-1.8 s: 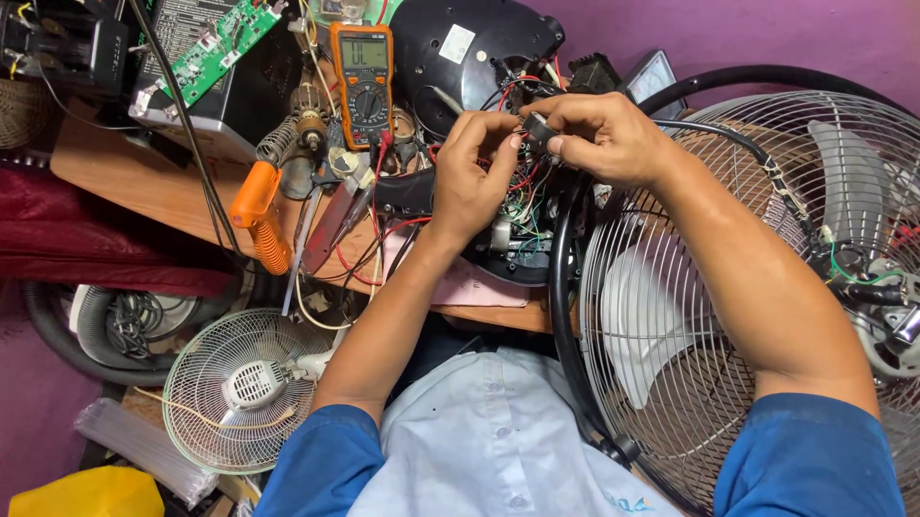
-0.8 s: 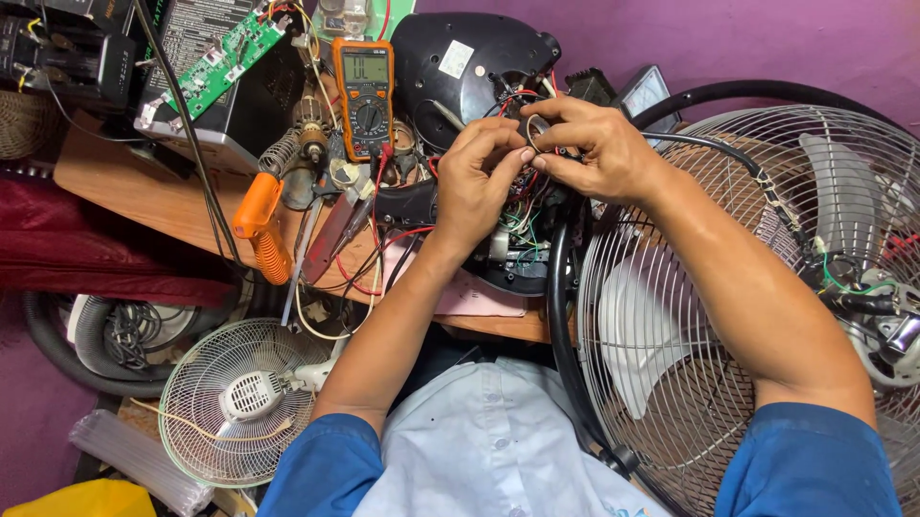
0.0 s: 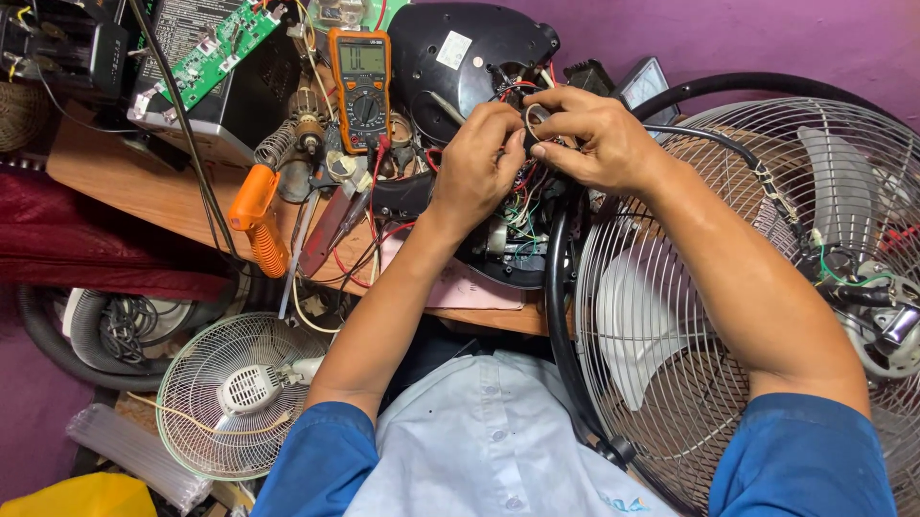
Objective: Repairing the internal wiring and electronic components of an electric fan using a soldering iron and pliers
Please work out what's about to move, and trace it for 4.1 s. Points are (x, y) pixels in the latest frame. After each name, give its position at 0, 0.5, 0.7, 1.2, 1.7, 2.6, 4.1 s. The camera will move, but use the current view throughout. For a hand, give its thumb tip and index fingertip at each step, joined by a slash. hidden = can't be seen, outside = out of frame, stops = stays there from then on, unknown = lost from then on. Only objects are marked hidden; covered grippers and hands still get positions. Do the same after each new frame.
black electrical tape roll: (538, 122) (533, 123) (537, 122) (558, 136) (571, 158) hidden (546, 154)
red fan wire: (525, 175) (523, 179) (519, 179) (526, 156) (532, 136) (527, 162) hidden
left hand: (519, 134)/(522, 130) (518, 140)/(514, 130) (518, 134)/(519, 133) (538, 150)/(526, 125) (512, 177)/(521, 168) (532, 178)/(523, 180) (531, 179)/(529, 175)
right hand: (536, 150)/(534, 139) (537, 150)/(533, 143) (536, 148)/(539, 141) (547, 136)/(550, 127) (562, 140)/(563, 134) (539, 170)/(542, 160) (541, 182)/(544, 152)

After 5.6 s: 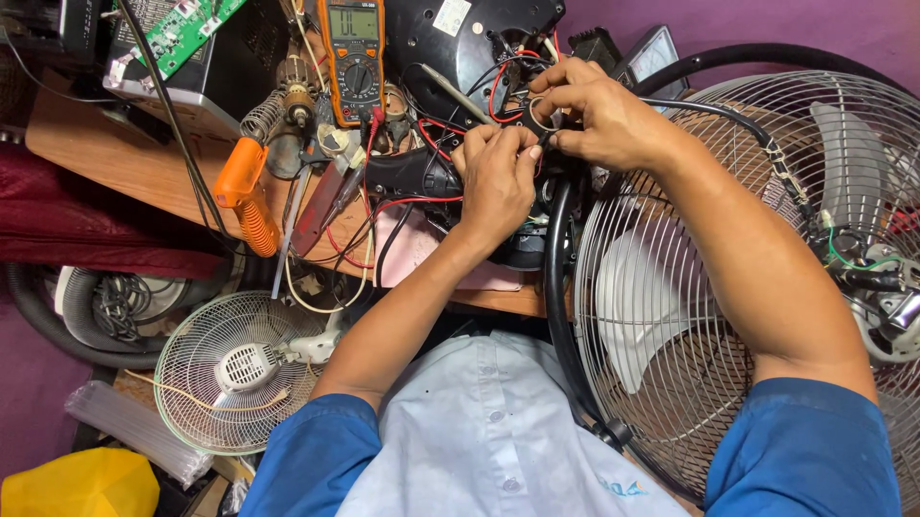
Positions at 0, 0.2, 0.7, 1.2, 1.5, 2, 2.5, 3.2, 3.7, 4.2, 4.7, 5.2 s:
black electrical tape roll: (540, 116) (529, 130) (537, 117) (555, 121) (538, 119) (558, 157) (528, 130) (550, 121) (545, 117) (540, 112) (534, 107) (435, 97)
left hand: (534, 151)/(534, 150) (520, 156)/(524, 152) (532, 151)/(530, 153) (529, 147)/(530, 148) (536, 154)/(528, 162) (534, 147)/(535, 145) (534, 151)/(527, 156) (547, 139)/(532, 150) (540, 149)/(527, 160) (551, 157)/(528, 156) (547, 133)/(531, 110) (436, 99)/(424, 70)
right hand: (557, 140)/(538, 126) (560, 147)/(540, 141) (550, 141)/(546, 135) (539, 103)/(554, 112) (540, 110)/(542, 130) (548, 159)/(566, 155) (562, 150)/(529, 134) (546, 161)/(569, 148) (539, 156)/(570, 147) (551, 121)/(572, 105) (541, 113)/(540, 96) (539, 125)/(527, 95)

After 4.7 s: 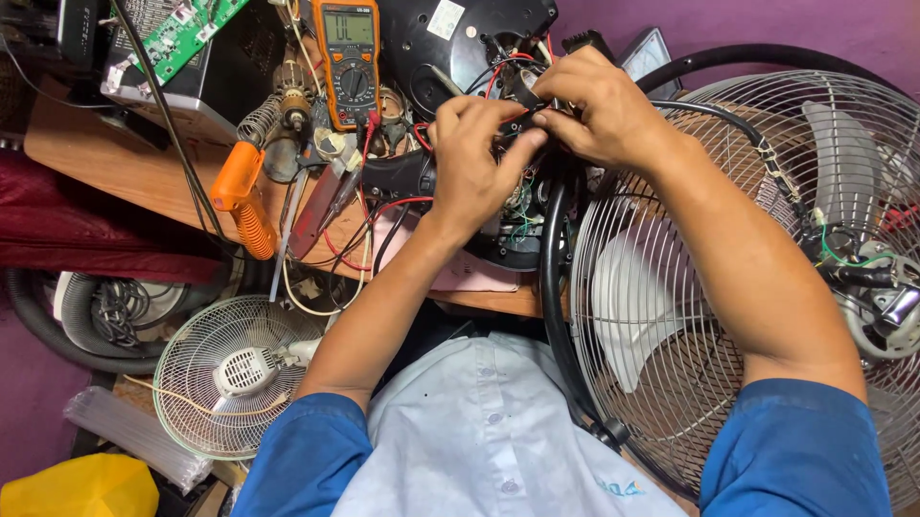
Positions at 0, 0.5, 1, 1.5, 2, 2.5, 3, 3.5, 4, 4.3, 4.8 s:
black electrical tape roll: (526, 109) (428, 101) (356, 142) (351, 146) (343, 149) stops
grey pen-shaped tool with black lead: (447, 82) (447, 82) (447, 82) (447, 82) (458, 101) (478, 95) (542, 73) (561, 43) (535, 87) (537, 93) (533, 98)
left hand: (540, 135)/(524, 113) (430, 102)/(418, 74) (350, 132)/(353, 114) (351, 138)/(346, 113) (437, 117)/(473, 90) (447, 92)/(439, 87) (504, 109)/(463, 32) (444, 158)/(446, 145) (485, 206)/(477, 174) (428, 158)/(428, 150) (491, 196)/(496, 170)
right hand: (534, 116)/(533, 99) (532, 127)/(520, 98) (537, 143)/(539, 136) (535, 140)/(535, 135) (544, 108)/(533, 98) (558, 79)/(552, 64) (552, 79)/(557, 72) (557, 64)/(548, 67) (525, 130)/(533, 100) (534, 140)/(527, 109) (528, 139)/(515, 108)

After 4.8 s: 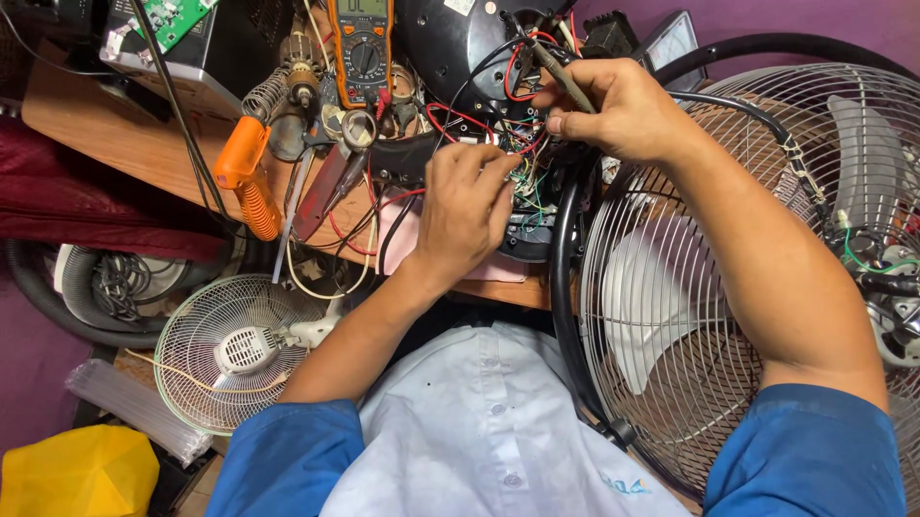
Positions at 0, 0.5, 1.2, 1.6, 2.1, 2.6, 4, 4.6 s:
grey pen-shaped tool with black lead: (565, 79) (551, 106) (549, 82) (552, 91) (545, 93) (545, 93) (547, 99) (535, 137)
left hand: (510, 184)/(517, 157) (536, 172)/(531, 154) (498, 179)/(504, 149) (499, 179)/(499, 143) (520, 151)/(514, 142) (518, 156)/(503, 154) (510, 90)/(498, 94) (524, 180)/(504, 168)
right hand: (551, 126)/(539, 93) (543, 152)/(544, 138) (578, 110)/(540, 87) (562, 126)/(552, 112) (550, 125)/(550, 115) (554, 120)/(542, 98) (556, 139)/(551, 125) (546, 152)/(554, 152)

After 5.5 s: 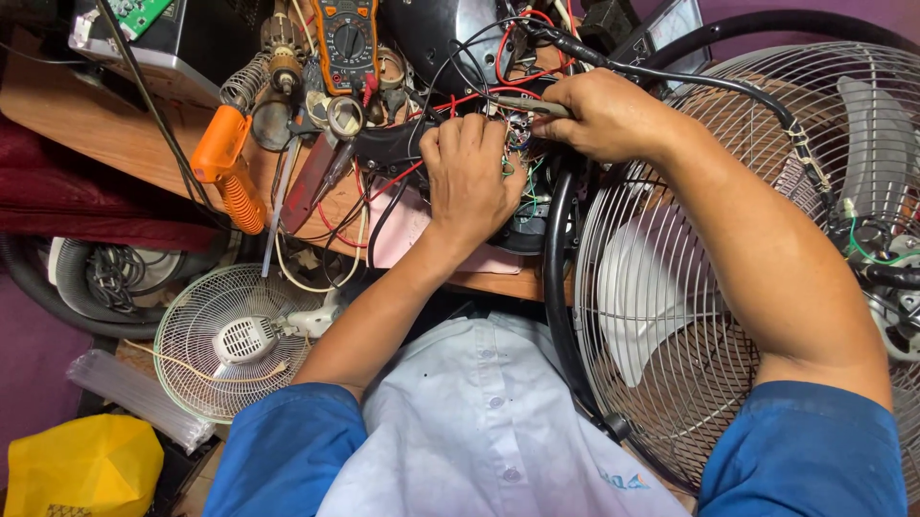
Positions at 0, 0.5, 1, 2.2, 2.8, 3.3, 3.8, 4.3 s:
grey pen-shaped tool with black lead: (532, 105) (535, 97) (522, 118) (524, 109) (529, 94) (521, 122) (517, 133) (532, 95)
left hand: (510, 156)/(498, 142) (510, 168)/(519, 140) (502, 175)/(506, 147) (476, 171)/(492, 163) (434, 108)/(437, 82) (479, 156)/(486, 133) (450, 154)/(456, 136) (447, 149)/(450, 142)
right hand: (541, 132)/(550, 134) (535, 119)/(552, 126) (545, 149)/(526, 131) (530, 134)/(551, 131) (526, 139)/(525, 130) (528, 137)/(508, 112) (519, 165)/(516, 154) (529, 137)/(526, 117)

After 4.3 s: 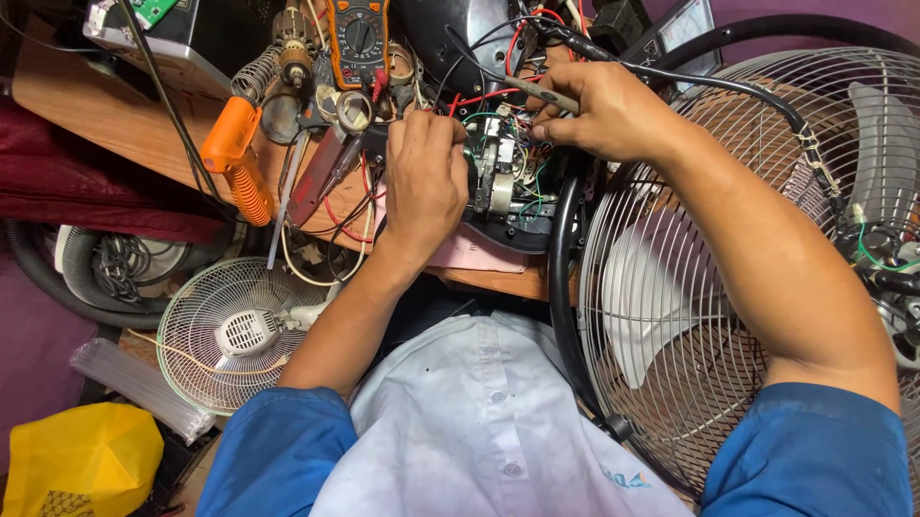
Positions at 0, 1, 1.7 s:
grey pen-shaped tool with black lead: (542, 95) (576, 53) (570, 88)
left hand: (455, 147)/(458, 140) (503, 163)/(501, 166) (495, 163)/(493, 162)
right hand: (538, 137)/(535, 116) (557, 99)/(584, 103) (588, 103)/(589, 101)

